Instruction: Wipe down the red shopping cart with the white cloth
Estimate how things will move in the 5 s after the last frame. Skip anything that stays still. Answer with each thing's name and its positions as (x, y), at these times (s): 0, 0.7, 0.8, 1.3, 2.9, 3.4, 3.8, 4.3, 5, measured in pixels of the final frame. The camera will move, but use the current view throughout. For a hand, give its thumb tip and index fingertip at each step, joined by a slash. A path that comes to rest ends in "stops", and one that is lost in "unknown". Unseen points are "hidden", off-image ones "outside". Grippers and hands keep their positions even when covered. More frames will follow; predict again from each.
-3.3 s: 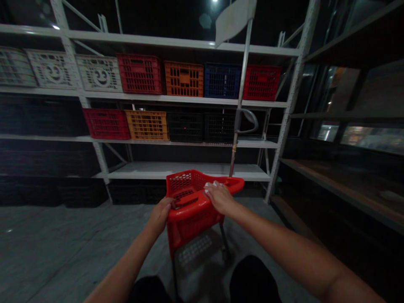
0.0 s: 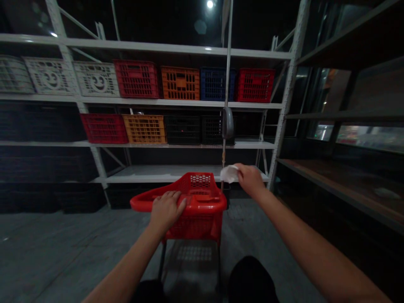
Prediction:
red shopping cart: (191, 210) (196, 210) (197, 211) (199, 210) (198, 207) (201, 203) (197, 204) (193, 208) (190, 217)
white cloth: (229, 174) (235, 190) (236, 193) (233, 196) (225, 193) (214, 194) (243, 186) (223, 172) (193, 197)
left hand: (185, 199)/(181, 193) (191, 197)/(188, 192) (192, 197)/(188, 192) (195, 195)/(191, 191) (196, 193)/(193, 190) (204, 191)/(200, 189) (186, 192)/(186, 187) (189, 197)/(189, 191) (188, 222)/(179, 226)

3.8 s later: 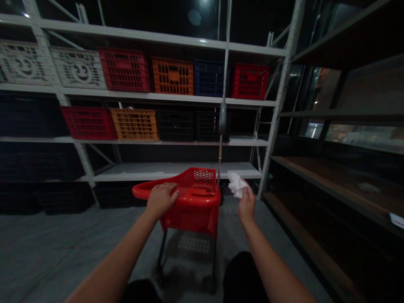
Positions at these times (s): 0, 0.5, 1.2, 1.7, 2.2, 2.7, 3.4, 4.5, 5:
red shopping cart: (190, 202) (186, 206) (183, 215) (182, 217) (186, 219) (198, 213) (199, 217) (196, 215) (194, 213)
white cloth: (237, 183) (217, 170) (186, 195) (180, 148) (177, 164) (185, 209) (185, 212) (248, 212) (163, 195)
left hand: (178, 190)/(179, 185) (182, 195)/(182, 189) (180, 221)/(172, 225) (179, 222)/(171, 224) (175, 221)/(163, 225) (168, 215)/(161, 212) (163, 203)/(157, 210) unknown
right hand: (245, 186)/(241, 178) (216, 171)/(213, 175) (176, 198)/(182, 199) (169, 141)/(175, 146) (168, 162)/(173, 169) (184, 210)/(180, 205) (185, 213)/(182, 207) (253, 209)/(247, 204) (172, 203)/(165, 199)

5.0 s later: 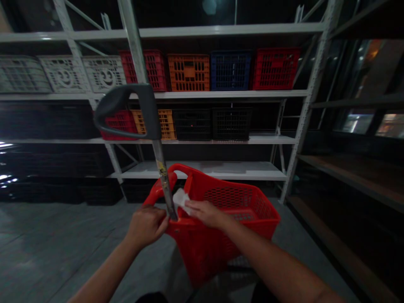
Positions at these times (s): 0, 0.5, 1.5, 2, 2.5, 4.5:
red shopping cart: (216, 223) (216, 223) (216, 218) (217, 215) stops
white cloth: (182, 199) (182, 202) (209, 206) (218, 206) (262, 206) outside
left hand: (169, 217)/(162, 222) (169, 218)/(162, 226) (172, 204)/(166, 210) (172, 198)/(167, 204) (172, 199)/(168, 202) (228, 302)/outside
right hand: (192, 209)/(185, 205) (182, 207)/(177, 208) (222, 225)/(209, 212) (226, 221)/(218, 208) (271, 225)/(261, 211) (216, 191)/(218, 192)

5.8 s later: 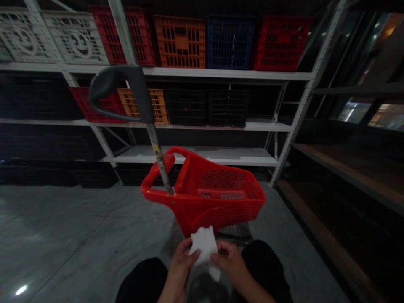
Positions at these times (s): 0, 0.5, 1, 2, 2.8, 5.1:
white cloth: (204, 245) (204, 265) (206, 253) (189, 196) (241, 198) (235, 200)
left hand: (200, 250)/(194, 239) (198, 252)/(196, 243) (206, 254)/(202, 259) (173, 188)/(164, 188) (166, 181)/(161, 183) unknown
right hand: (211, 255)/(216, 259) (211, 269)/(216, 265) (211, 263)/(204, 251) (196, 204)/(189, 191) (247, 208)/(239, 195) (237, 211)/(231, 199)

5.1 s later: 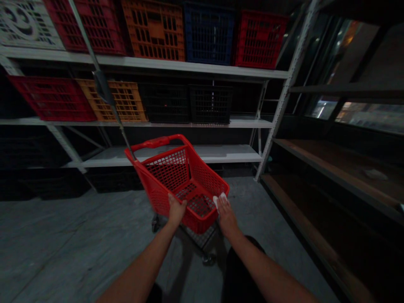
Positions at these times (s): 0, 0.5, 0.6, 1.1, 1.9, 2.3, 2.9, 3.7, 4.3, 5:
red shopping cart: hidden (181, 186) (183, 187) (184, 192) (182, 191) (180, 193) (179, 195) (177, 205) stops
white cloth: (219, 199) (222, 199) (215, 206) (214, 216) (205, 201) (204, 216) (190, 221) (170, 240) (170, 222) (184, 205)
right hand: (222, 211)/(215, 199) (229, 209)/(220, 197) (220, 217)/(212, 206) (224, 224)/(212, 216) (213, 206)/(204, 198) (211, 220)/(200, 214) (193, 238)/(183, 231) (181, 252)/(170, 247) (168, 247)/(159, 234) (190, 218)/(179, 208)

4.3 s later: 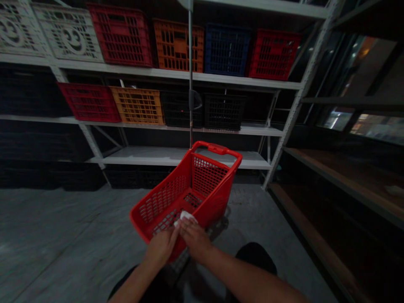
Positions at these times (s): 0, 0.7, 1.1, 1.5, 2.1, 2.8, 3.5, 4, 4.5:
white cloth: (184, 218) (197, 204) (244, 175) (249, 185) (242, 188) (252, 179) (238, 181) (256, 184) (240, 180)
left hand: (176, 229)/(176, 235) (170, 232)/(165, 240) (156, 228)/(153, 236) (209, 198)/(205, 199) (213, 197)/(206, 201) (202, 204)/(196, 210) (187, 200)/(182, 205) (198, 194)/(198, 190) (228, 199)/(221, 207)
right hand: (182, 241)/(175, 228) (202, 217)/(193, 206) (251, 186)/(242, 175) (245, 197)/(247, 183) (237, 196)/(241, 185) (256, 181)/(248, 177) (239, 178)/(232, 179) (259, 191)/(255, 182) (241, 185)/(239, 178)

